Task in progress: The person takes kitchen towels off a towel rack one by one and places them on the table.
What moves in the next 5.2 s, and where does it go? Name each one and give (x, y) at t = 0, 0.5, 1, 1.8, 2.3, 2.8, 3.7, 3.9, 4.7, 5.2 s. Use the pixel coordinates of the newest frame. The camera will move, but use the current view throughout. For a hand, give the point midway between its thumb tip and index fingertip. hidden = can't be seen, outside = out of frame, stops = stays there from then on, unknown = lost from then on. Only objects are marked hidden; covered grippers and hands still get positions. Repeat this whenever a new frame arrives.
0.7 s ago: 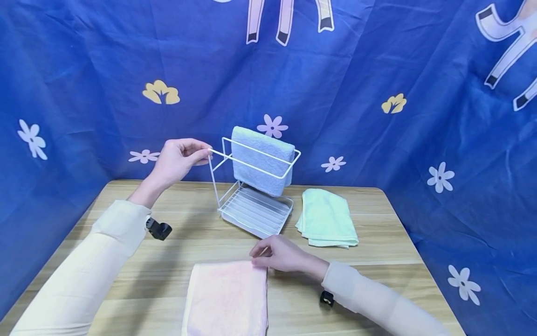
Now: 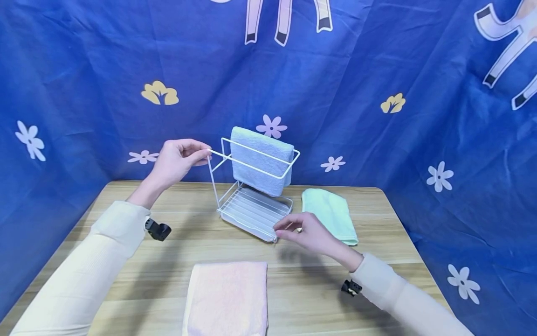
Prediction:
right hand: (261, 233) (279, 208) (287, 185) (284, 154) (276, 140) (270, 135) (257, 138) (255, 138) (250, 140) (250, 139)

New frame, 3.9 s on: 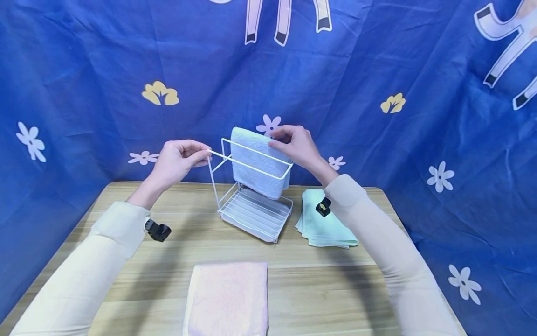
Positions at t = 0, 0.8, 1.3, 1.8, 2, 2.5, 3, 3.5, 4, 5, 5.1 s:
light blue towel: (261, 162) (261, 164) (261, 165) (262, 164) (262, 163) (262, 158) (268, 151) (273, 143) (281, 137) (295, 124) (296, 124)
right hand: (255, 138) (251, 141) (251, 139) (252, 139) (252, 138) (255, 133) (262, 124) (270, 116) (282, 110) (306, 100) (308, 99)

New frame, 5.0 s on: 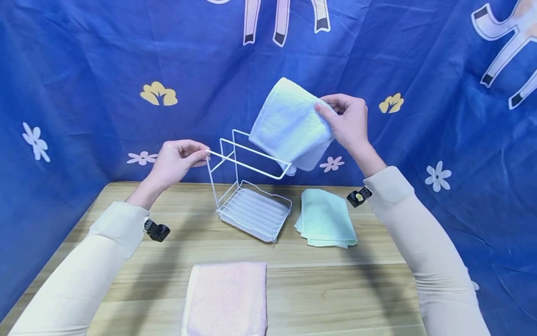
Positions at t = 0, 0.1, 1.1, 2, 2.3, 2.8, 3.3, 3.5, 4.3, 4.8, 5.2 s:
light blue towel: (294, 125) (295, 124) (326, 128) (348, 157) (350, 171) (351, 196) (347, 221) (344, 231) (334, 272) (329, 292) (326, 297)
right hand: (304, 101) (306, 100) (335, 100) (353, 129) (354, 144) (351, 171) (345, 196) (341, 206) (330, 242) (323, 265) (320, 269)

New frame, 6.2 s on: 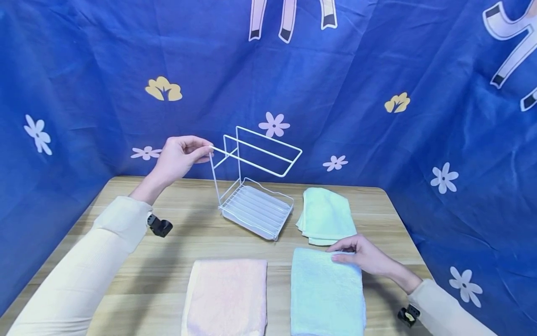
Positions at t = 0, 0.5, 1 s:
light blue towel: (327, 293) (331, 294) (338, 297)

